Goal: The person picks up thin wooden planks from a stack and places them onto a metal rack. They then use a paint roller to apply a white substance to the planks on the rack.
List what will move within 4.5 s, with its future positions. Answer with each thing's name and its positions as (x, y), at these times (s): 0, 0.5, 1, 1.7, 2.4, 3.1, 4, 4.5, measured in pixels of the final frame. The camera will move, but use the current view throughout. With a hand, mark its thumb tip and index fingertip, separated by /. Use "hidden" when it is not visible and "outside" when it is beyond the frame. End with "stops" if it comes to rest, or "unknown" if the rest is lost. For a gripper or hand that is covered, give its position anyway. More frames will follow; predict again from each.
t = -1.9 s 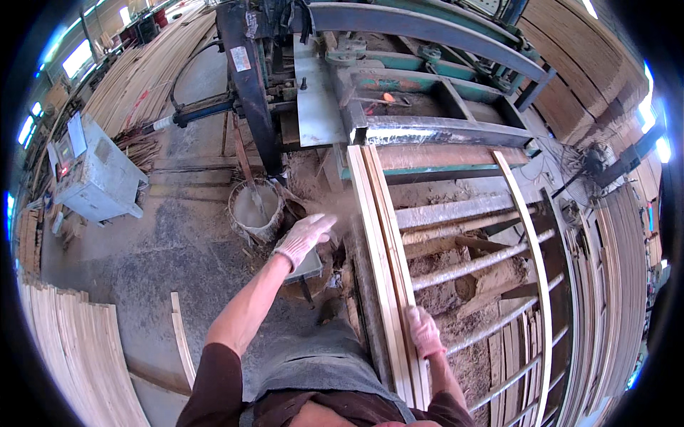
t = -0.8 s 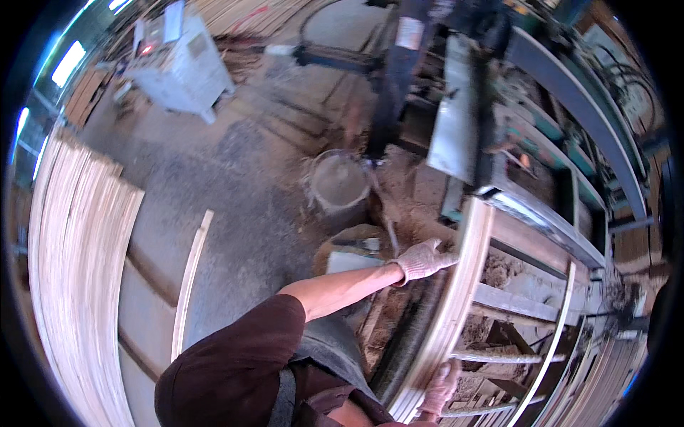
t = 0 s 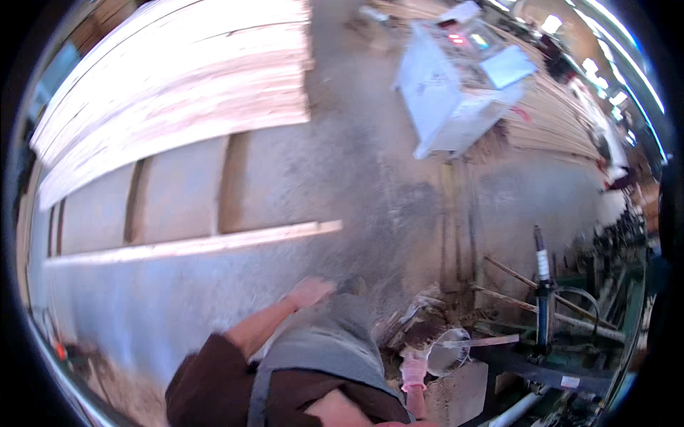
large bundle of thin wooden planks: (171, 133) (171, 133) (171, 133) (171, 133) (171, 133) (171, 133) (197, 162) (204, 169)
left hand: (328, 294)/(326, 291) (234, 306)/(241, 314) (164, 193)/(174, 199) (187, 188)/(195, 190) (223, 146)/(223, 151) (225, 146)/(224, 150) (226, 138)/(226, 142) (219, 160)/(232, 162)
right hand: (410, 352)/(407, 352) (362, 216)/(364, 222) (274, 162)/(278, 169) (231, 101)/(235, 104) (227, 120)/(237, 122) (231, 121)/(239, 127) (238, 132)/(247, 136) (239, 137)/(253, 139)

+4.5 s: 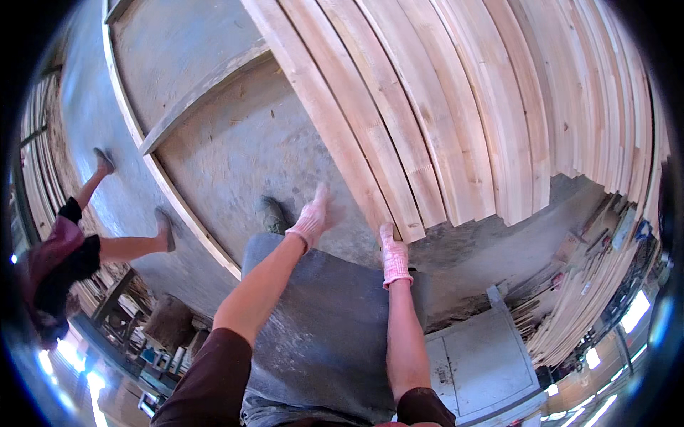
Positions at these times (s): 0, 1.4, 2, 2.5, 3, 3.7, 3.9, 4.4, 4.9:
large bundle of thin wooden planks: (321, 112) (307, 116) (321, 140) (323, 124) (292, 111) (316, 119) (313, 114) (268, 124) (229, 103)
left hand: (320, 184)/(332, 196) (332, 154)/(331, 160) (351, 171)/(344, 180) (364, 181)/(352, 181) (372, 185)/(357, 183) (353, 172)/(361, 178) (355, 177)/(361, 183) (309, 184)/(318, 186) (336, 212)/(342, 209)
right hand: (382, 223)/(382, 238) (367, 215)/(366, 219) (373, 234)/(387, 232) (389, 236)/(390, 225) (395, 238)/(388, 227) (386, 238)/(391, 228) (382, 237)/(388, 227) (336, 254)/(350, 247) (365, 317)/(391, 303)

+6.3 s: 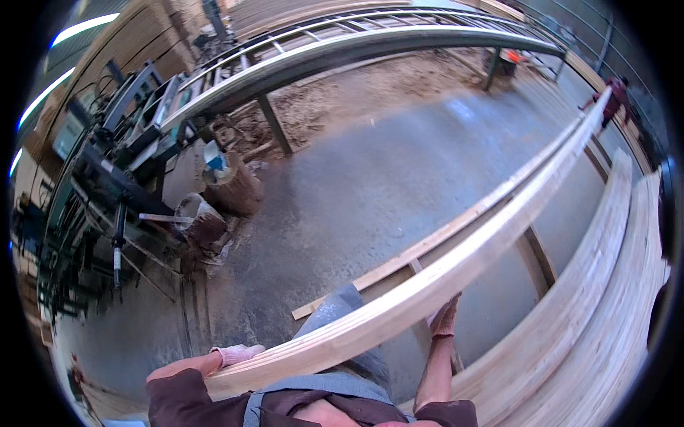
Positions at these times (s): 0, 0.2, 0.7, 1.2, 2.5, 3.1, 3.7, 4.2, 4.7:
large bundle of thin wooden planks: (449, 275) (411, 253) (346, 161) (342, 110) (294, 54) (297, 58) (248, 53) (229, 52) (241, 69)
left hand: (263, 359)/(261, 361) (242, 342)/(242, 347) (208, 245)/(210, 253) (229, 162)/(228, 170) (235, 61)/(232, 66) (242, 71)/(244, 76) (252, 67)/(249, 74) (248, 45)/(243, 52) (257, 66)/(250, 68)
right hand: (455, 295)/(437, 288) (419, 252)/(402, 246) (361, 164)/(342, 163) (322, 122)/(310, 122) (260, 58)/(259, 62) (266, 83)/(266, 85) (280, 47)/(274, 44) (279, 50)/(275, 43) (279, 56)/(283, 54)

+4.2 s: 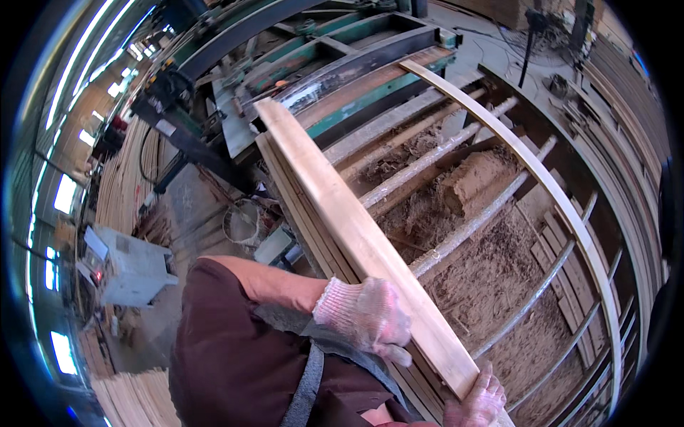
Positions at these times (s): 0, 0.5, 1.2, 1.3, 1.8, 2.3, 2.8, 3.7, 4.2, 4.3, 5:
large bundle of thin wooden planks: (385, 267) (424, 253) (443, 293) (443, 290) (436, 275) (465, 283) (443, 259) (463, 260) (463, 260) (463, 253) (443, 227)
left hand: (406, 360)/(390, 333) (420, 321)/(424, 290) (407, 311)/(424, 278) (405, 302)/(417, 270) (407, 304)/(422, 275) (427, 277)/(443, 248) (420, 284)/(436, 252) (395, 302)/(404, 284) (406, 204)/(405, 204) (403, 198)/(400, 200) (401, 192)/(403, 198)
right hand: (447, 393)/(491, 361) (502, 316)/(518, 311) (439, 384)/(469, 350) (438, 383)/(466, 348) (455, 371)/(469, 344) (468, 350)/(488, 332) (468, 352)/(487, 339) (444, 366)/(463, 357) (439, 350)/(456, 343) (445, 345)/(457, 335) (461, 311)/(491, 279)

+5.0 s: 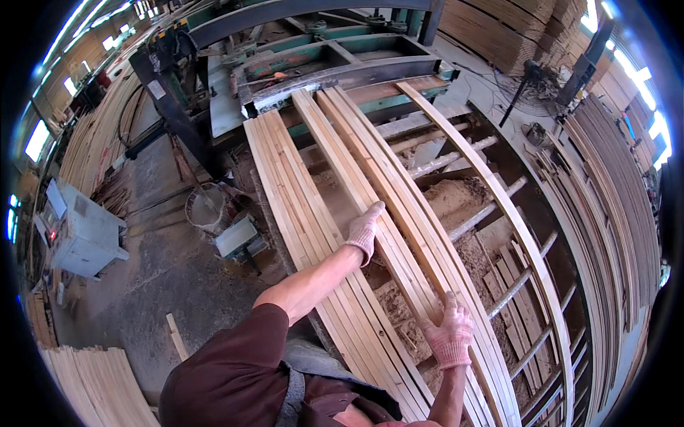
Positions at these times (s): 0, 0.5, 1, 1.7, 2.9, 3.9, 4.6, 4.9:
large bundle of thin wooden planks: (417, 240) (423, 251) (439, 255) (419, 247) (475, 392) (469, 386) (473, 394) (465, 386)
left hand: (382, 202)/(380, 208) (387, 212)/(383, 223) (400, 229)/(393, 221) (398, 203)/(397, 212) (427, 275)/(429, 260) (427, 270)/(417, 267) (411, 286)/(419, 268) (414, 295)/(425, 278)
right hand: (426, 320)/(457, 293) (419, 322)/(440, 312) (398, 336)/(416, 325) (443, 285)/(443, 289) (451, 297)/(448, 311) (423, 306)/(427, 303) (432, 302)/(443, 312) (428, 311)/(433, 318)

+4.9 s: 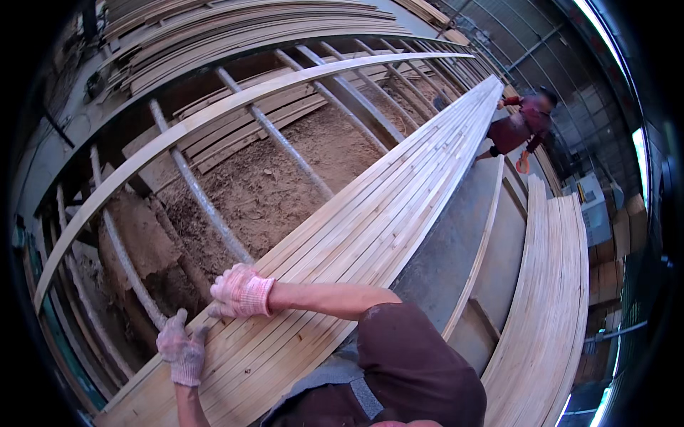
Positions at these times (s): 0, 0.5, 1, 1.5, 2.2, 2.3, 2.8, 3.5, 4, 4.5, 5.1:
small bundle of thin wooden planks: (385, 267) (385, 267) (265, 357) (266, 356) (194, 398) stops
large bundle of thin wooden planks: (326, 224) (195, 338) (215, 306) (211, 289) (154, 349) (149, 350) (149, 350) (149, 350) (149, 350) (159, 377) (141, 407)
blue glue roller with hopper: outside outside outside outside outside outside outside outside (258, 376) (155, 401) hidden
left hand: (205, 331)/(183, 318) (214, 313)/(185, 305) (276, 394)/(227, 388) (269, 389)/(219, 385) outside outside outside outside outside (121, 412)/(107, 414) outside
right hand: (222, 307)/(232, 293) (221, 273)/(233, 268) (215, 277)/(229, 263) (196, 291)/(190, 260) (211, 411)/(190, 397) outside outside/(240, 418) outside (286, 296)/(285, 294) (190, 342)/(187, 330) unknown

